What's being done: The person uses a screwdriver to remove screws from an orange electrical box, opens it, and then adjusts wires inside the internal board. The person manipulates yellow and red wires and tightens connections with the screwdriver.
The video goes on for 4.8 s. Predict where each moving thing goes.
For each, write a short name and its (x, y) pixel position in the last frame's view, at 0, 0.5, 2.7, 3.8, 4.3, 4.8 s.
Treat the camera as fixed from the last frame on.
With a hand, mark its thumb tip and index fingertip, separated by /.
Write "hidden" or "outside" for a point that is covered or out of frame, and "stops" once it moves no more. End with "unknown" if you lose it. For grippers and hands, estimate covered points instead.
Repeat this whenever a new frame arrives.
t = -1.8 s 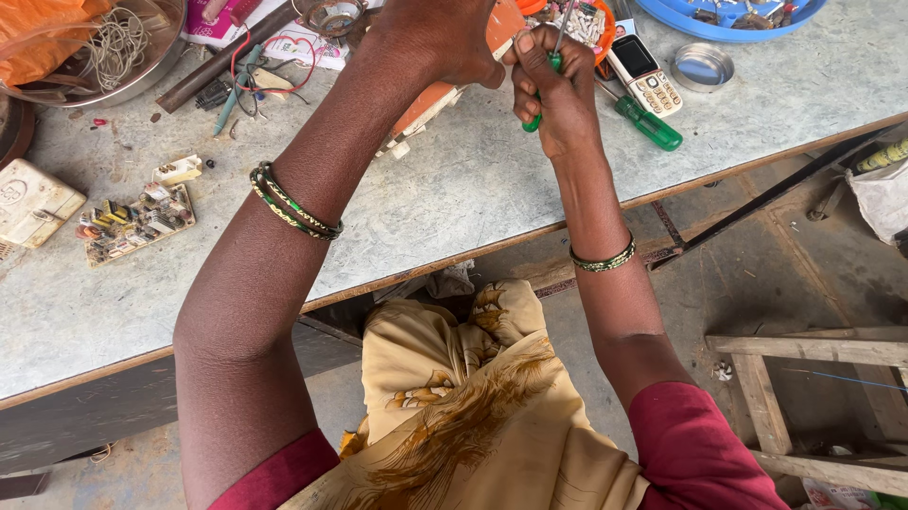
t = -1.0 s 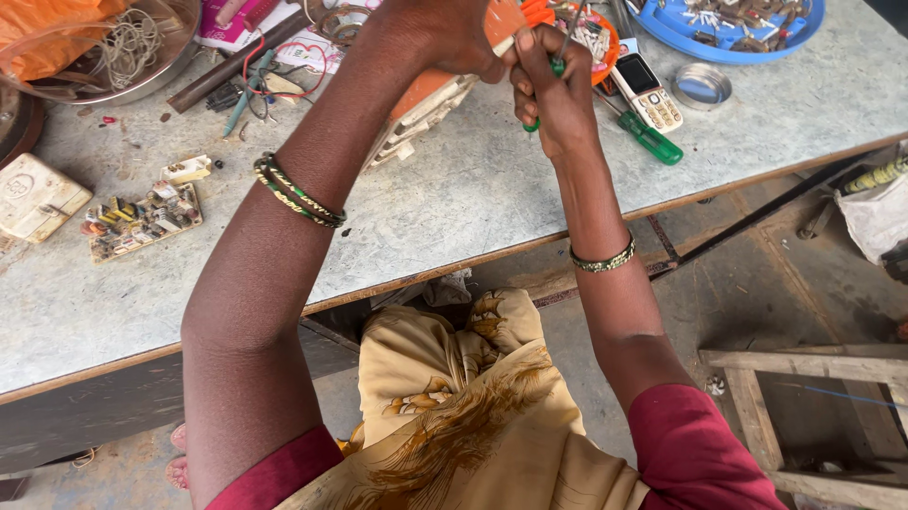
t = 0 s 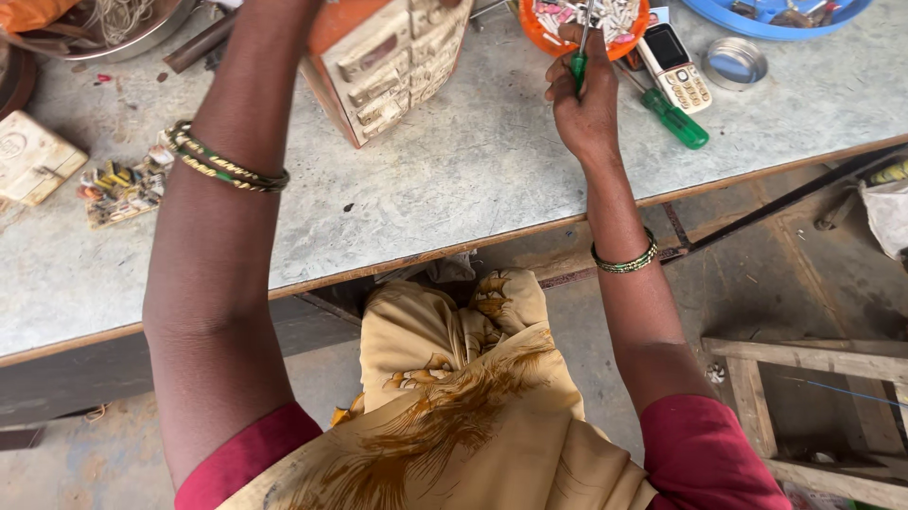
orange electrical box with white switch panel: hidden hidden hidden (403, 80) (404, 82) (438, 70)
green-handled screwdriver: (582, 51) (603, 46) (596, 37) (551, 143) (551, 144) (592, 115)
right hand: (571, 70)/(564, 29) (580, 51)/(592, 8) (586, 45)/(596, 13) (557, 161)/(556, 119) (559, 158)/(554, 118) (598, 115)/(592, 90)

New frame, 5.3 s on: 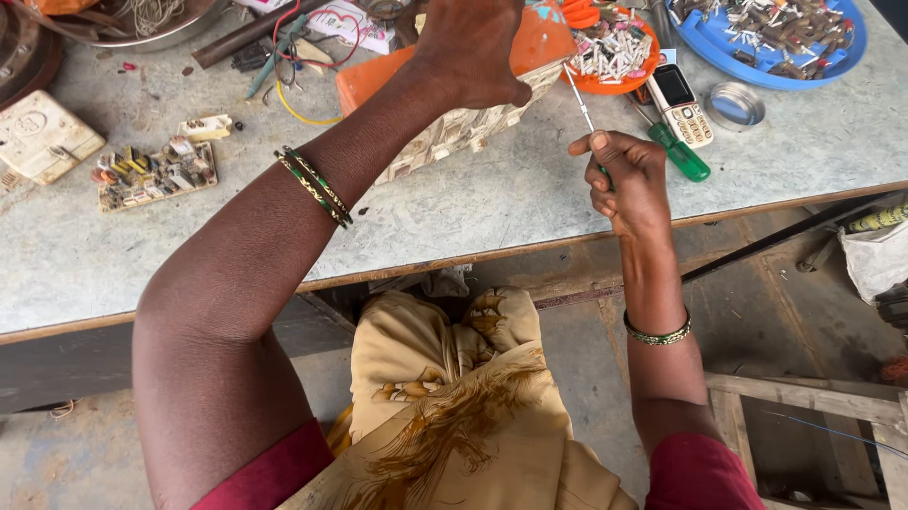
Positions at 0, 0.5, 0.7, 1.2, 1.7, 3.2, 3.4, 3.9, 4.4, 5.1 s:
green-handled screwdriver: (593, 136) (597, 137) (602, 130) (596, 120) (601, 121) (589, 124) (589, 118) (589, 122) (585, 108) (592, 116)
left hand: (515, 95)/(501, 25) (514, 98)/(499, 31) (515, 95)/(495, 35) (520, 99)/(502, 83) (540, 92)/(517, 71) (519, 85)/(501, 64) (520, 86)/(499, 66) (520, 84)/(494, 46) (521, 85)/(513, 14) (515, 83)/(490, 33)
right hand: (597, 134)/(576, 153) (590, 143)/(606, 135) (585, 131)/(602, 119) (598, 137)/(606, 116) (608, 119)/(593, 112) (587, 121)/(572, 109) (588, 124)/(585, 103) (605, 116)/(582, 109) (583, 132)/(590, 102) (588, 122)/(587, 96)

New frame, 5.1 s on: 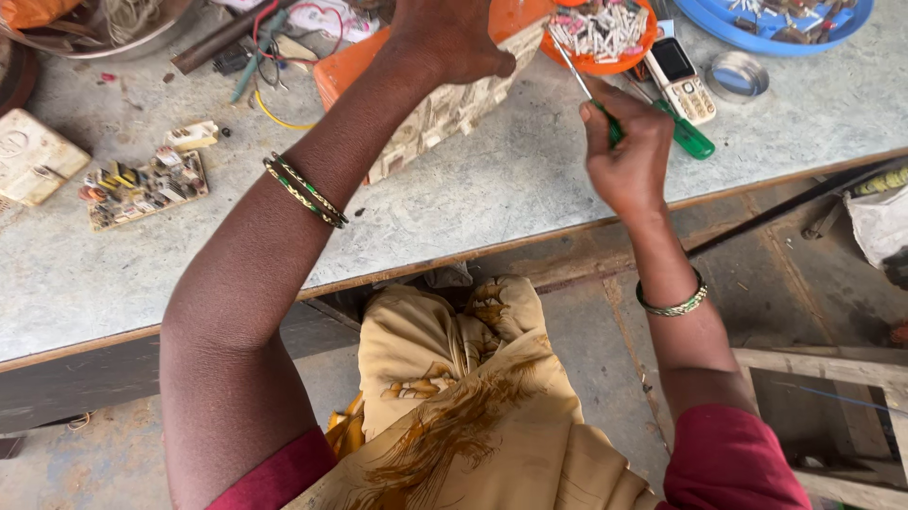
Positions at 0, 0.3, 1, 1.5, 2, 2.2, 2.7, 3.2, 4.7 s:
green-handled screwdriver: (589, 98) (595, 97) (594, 102) (588, 117) (586, 119) (596, 115) (588, 125) (596, 118) (584, 130)
left hand: (507, 67)/(478, 17) (508, 69)/(477, 29) (511, 68)/(480, 31) (511, 69)/(490, 36) (509, 69)/(496, 20) (513, 72)/(503, 17) (514, 74)/(496, 31) (517, 75)/(496, 48) (521, 72)/(510, 68)
right hand: (585, 104)/(583, 77) (584, 108)/(586, 79) (575, 107)/(591, 77) (584, 121)/(581, 96) (589, 115)/(570, 106) (593, 113)/(590, 101) (598, 121)/(572, 117) (583, 123)/(590, 106) (603, 131)/(572, 121)

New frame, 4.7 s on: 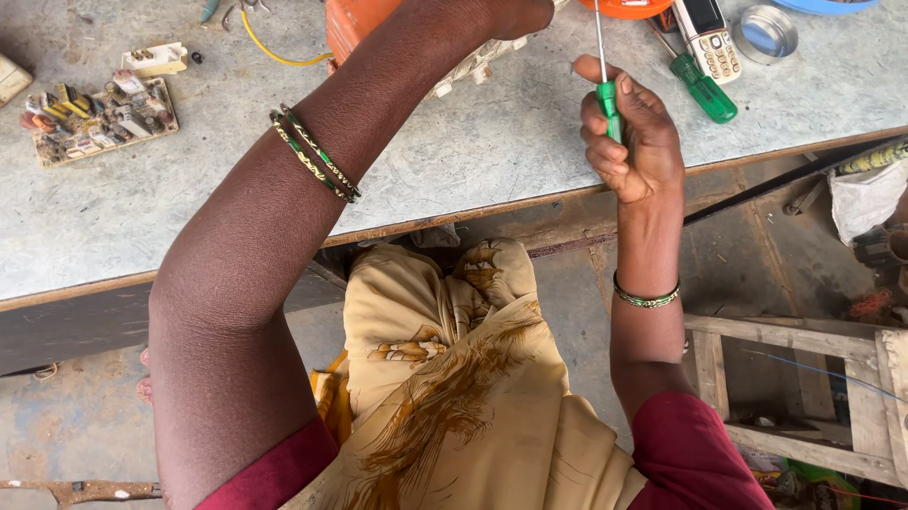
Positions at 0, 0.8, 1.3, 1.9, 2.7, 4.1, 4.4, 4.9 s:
orange electrical box with white switch panel: (447, 25) (457, 18) (459, 15) (464, 5) hidden (448, 12) (448, 14) (454, 7)
green-handled screwdriver: (604, 82) (625, 6) outside (630, 0) (602, 63) (610, 53) (634, 47) (601, 68)
left hand: (536, 12)/(524, 6) (543, 18)/(527, 2) (544, 19)/(532, 0) (537, 6)/outside unknown
right hand: (625, 84)/(592, 71) outside/(600, 15) outside/(614, 18) outside (605, 67)/(595, 26) (603, 61)/(597, 30) (625, 59)/(641, 16) (623, 70)/(595, 54)

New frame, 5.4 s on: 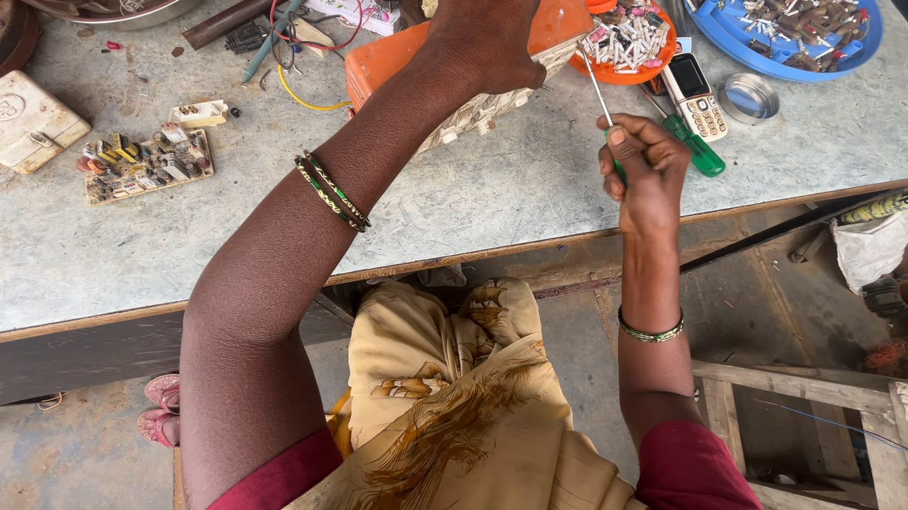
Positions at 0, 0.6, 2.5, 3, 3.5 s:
orange electrical box with white switch panel: (468, 71) (465, 76) (471, 48) (483, 48) (454, 82)
green-handled screwdriver: (611, 127) (605, 131) hidden (610, 39) (595, 52)
left hand: (532, 80)/(524, 11) (535, 81)/(515, 43) (542, 82)/outside (551, 56)/outside (530, 59)/(509, 35)

